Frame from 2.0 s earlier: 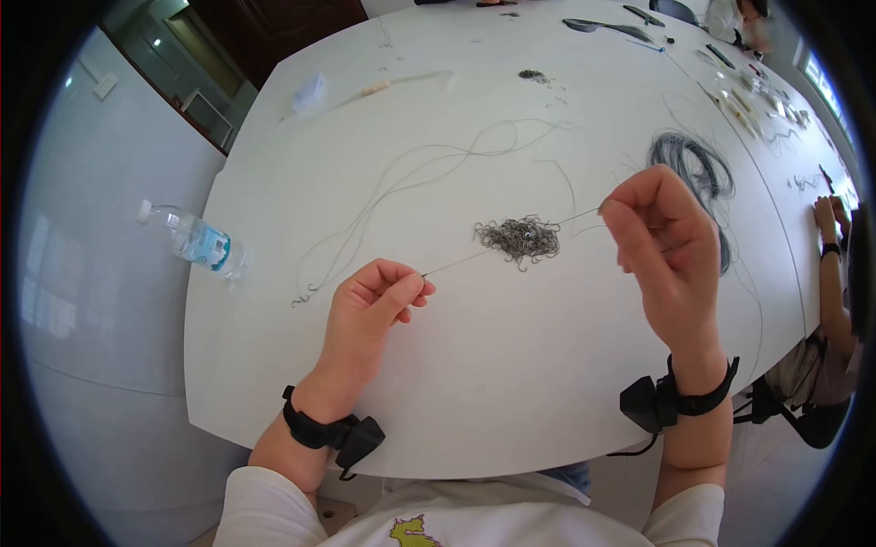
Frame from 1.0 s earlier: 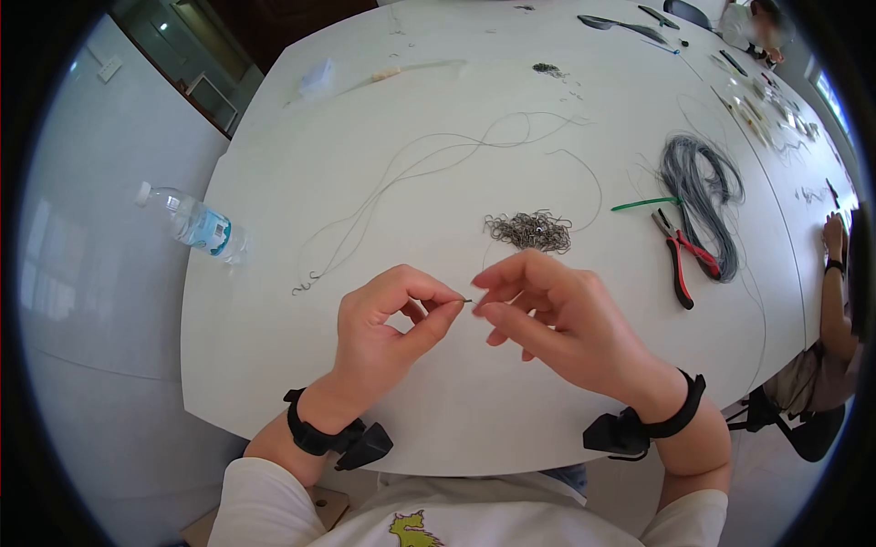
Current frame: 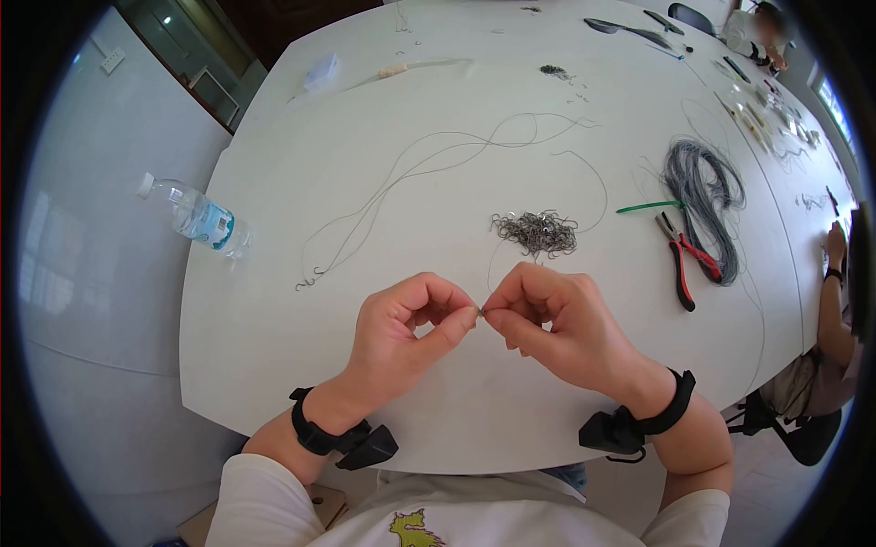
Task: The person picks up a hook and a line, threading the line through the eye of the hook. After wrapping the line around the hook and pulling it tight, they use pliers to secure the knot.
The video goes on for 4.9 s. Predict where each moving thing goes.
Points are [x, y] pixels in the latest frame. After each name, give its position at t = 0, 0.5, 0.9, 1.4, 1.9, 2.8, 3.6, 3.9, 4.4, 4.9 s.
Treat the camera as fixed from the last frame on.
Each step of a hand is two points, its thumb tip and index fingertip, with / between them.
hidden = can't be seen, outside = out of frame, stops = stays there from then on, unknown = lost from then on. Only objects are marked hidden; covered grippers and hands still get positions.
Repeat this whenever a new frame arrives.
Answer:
thin gray line with tied hook: [569, 232] [572, 233] [574, 231] [569, 234] [567, 234] [564, 234] [430, 234] [389, 184] [387, 178] [369, 190]
left hand: [468, 316]/[467, 312] [460, 309]/[462, 307] [453, 293]/[466, 280] [466, 320]/[469, 311] [465, 319]/[469, 312] [466, 327]/[455, 331] [302, 270]/[294, 276] [295, 269]/[288, 275] [319, 251]/[317, 250] [295, 259]/[289, 262]
right hand: [494, 317]/[498, 315] [491, 317]/[495, 319] [498, 310]/[499, 314] [494, 322]/[501, 320] [506, 316]/[508, 312] [494, 322]/[498, 315] [607, 206]/[609, 200] [523, 91]/[537, 85] [456, 97]/[462, 95] [492, 77]/[488, 73]

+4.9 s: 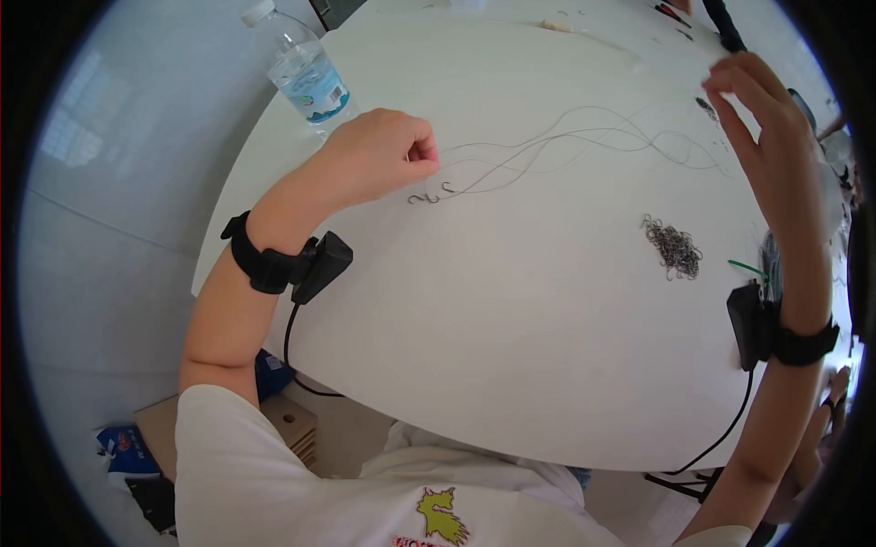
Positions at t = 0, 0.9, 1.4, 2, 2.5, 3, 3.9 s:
thin gray line with tied hook: [575, 133] [555, 118] stops
thin gray fishing line: hidden hidden [776, 305] [755, 327] [676, 382] [549, 435] [554, 430]
left hand: [427, 165]/[415, 167] [481, 190]/[491, 166] [548, 227]/[554, 209] [682, 337]/[676, 337] outside [644, 298]/[634, 297] [663, 290]/[664, 280]
right hand: [718, 103]/[716, 98] [785, 288]/[783, 277] [768, 333]/[776, 329] [693, 373]/[700, 360] [658, 401]/[669, 399] [686, 296]/[701, 254] [681, 293]/[684, 292]

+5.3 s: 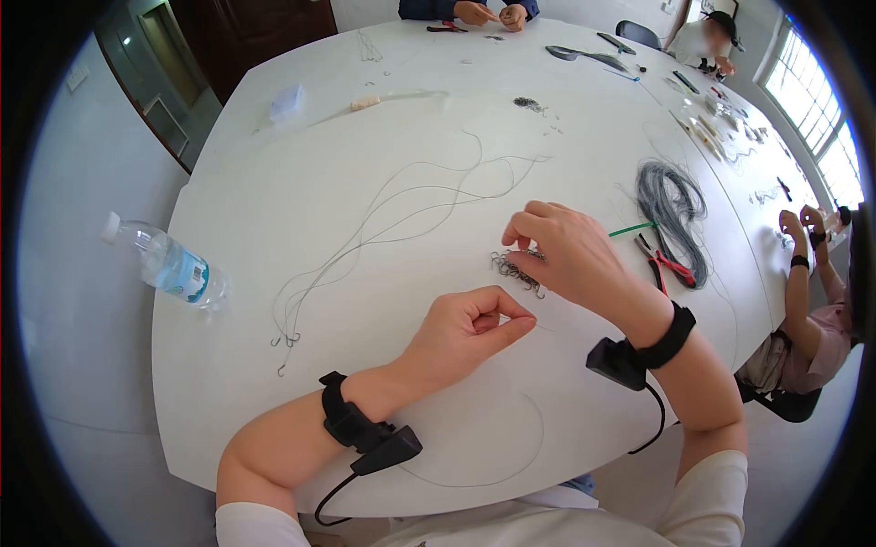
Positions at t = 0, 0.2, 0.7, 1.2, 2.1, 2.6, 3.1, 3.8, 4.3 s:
small metal fishing hook: hidden [492, 264] [579, 273] [573, 277] [527, 302] [519, 298] [518, 299] [534, 297] [521, 297]
left hand: [527, 326]/[524, 325] [528, 324]/[520, 331] [527, 327]/[521, 330] [524, 326]/[522, 329] [513, 302]/[511, 309] [507, 294]/[510, 301] stops
right hand: [517, 256]/[522, 246] [503, 259]/[505, 248] [594, 272]/[594, 268] [589, 280]/[587, 275] [543, 301]/[556, 297] [528, 300]/[544, 291] [530, 300]/[542, 296] [549, 293]/[549, 271] [530, 302]/[544, 289]

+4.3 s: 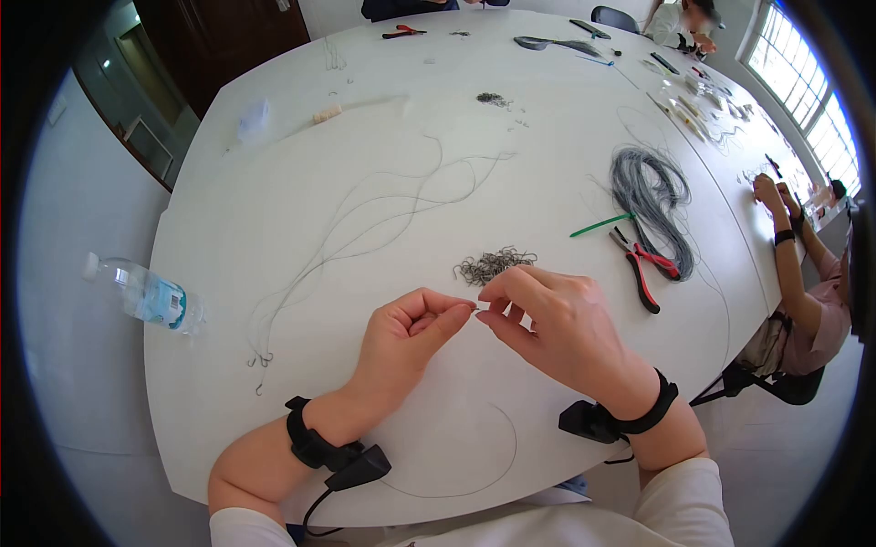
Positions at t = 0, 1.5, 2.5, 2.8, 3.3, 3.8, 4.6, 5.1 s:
thin gray fishing line: [424, 496] [420, 476] [429, 472] [434, 471] [431, 472] [436, 471] [464, 446] [465, 452]
small metal fishing hook: [476, 309] [458, 293] [461, 302] [466, 303] [467, 305] [464, 307] [473, 316] [478, 325]
left hand: [464, 309]/[470, 311] [451, 296]/[451, 300] [454, 302]/[453, 307] [455, 304]/[454, 309] [458, 306]/[454, 313] [454, 308]/[450, 315] [462, 321]/[463, 321] [466, 327]/[466, 324]
right hand: [486, 314]/[499, 301] [507, 353]/[513, 335] [492, 377]/[497, 366] [507, 336]/[510, 331] [516, 345]/[518, 338] [494, 370]/[501, 364] [505, 304]/[509, 289] [513, 327]/[520, 318]

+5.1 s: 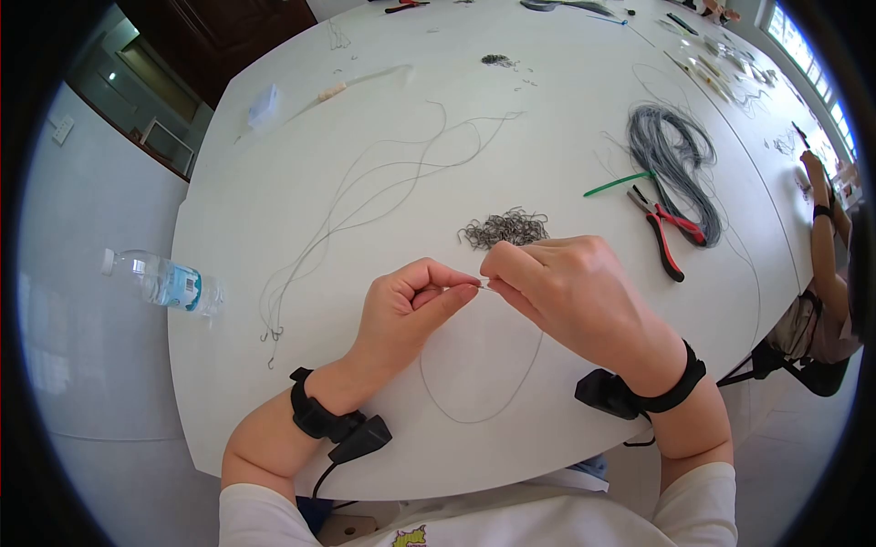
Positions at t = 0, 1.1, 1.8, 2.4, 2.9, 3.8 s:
right hand: [514, 287]/[521, 277] [492, 284]/[507, 278] [502, 288]/[504, 282] [502, 281]/[501, 270] [504, 282]/[500, 272] [499, 286]/[506, 278]

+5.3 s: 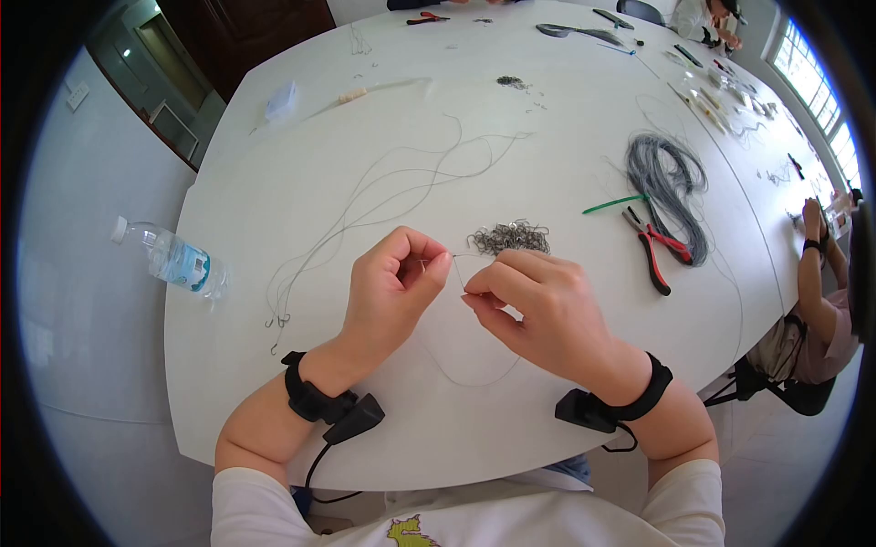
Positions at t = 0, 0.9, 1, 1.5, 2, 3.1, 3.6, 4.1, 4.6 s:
thin gray fishing line: [468, 386] [476, 386] [479, 390] [479, 392] [474, 392] [474, 345] [472, 346] [484, 354] [493, 365]
small metal fishing hook: [453, 256] [461, 267] [461, 265] [458, 262] [456, 270] [476, 279] [461, 260] [456, 258] [463, 265]
left hand: [443, 258]/[434, 262] [444, 272]/[442, 272] [450, 268]/[448, 265] [443, 266]/[445, 263] [438, 270]/[441, 268] [459, 278]/[459, 282] [451, 269]/[447, 268] [447, 262]/[441, 261] [451, 262]/[452, 272]
right hand: [479, 299]/[488, 293] [470, 284]/[475, 286] [470, 283]/[475, 285] [457, 287]/[457, 257] [461, 287]/[468, 289] [504, 257]/[508, 256] [507, 271]/[511, 272] [501, 273]/[505, 270] [488, 269]/[488, 267]

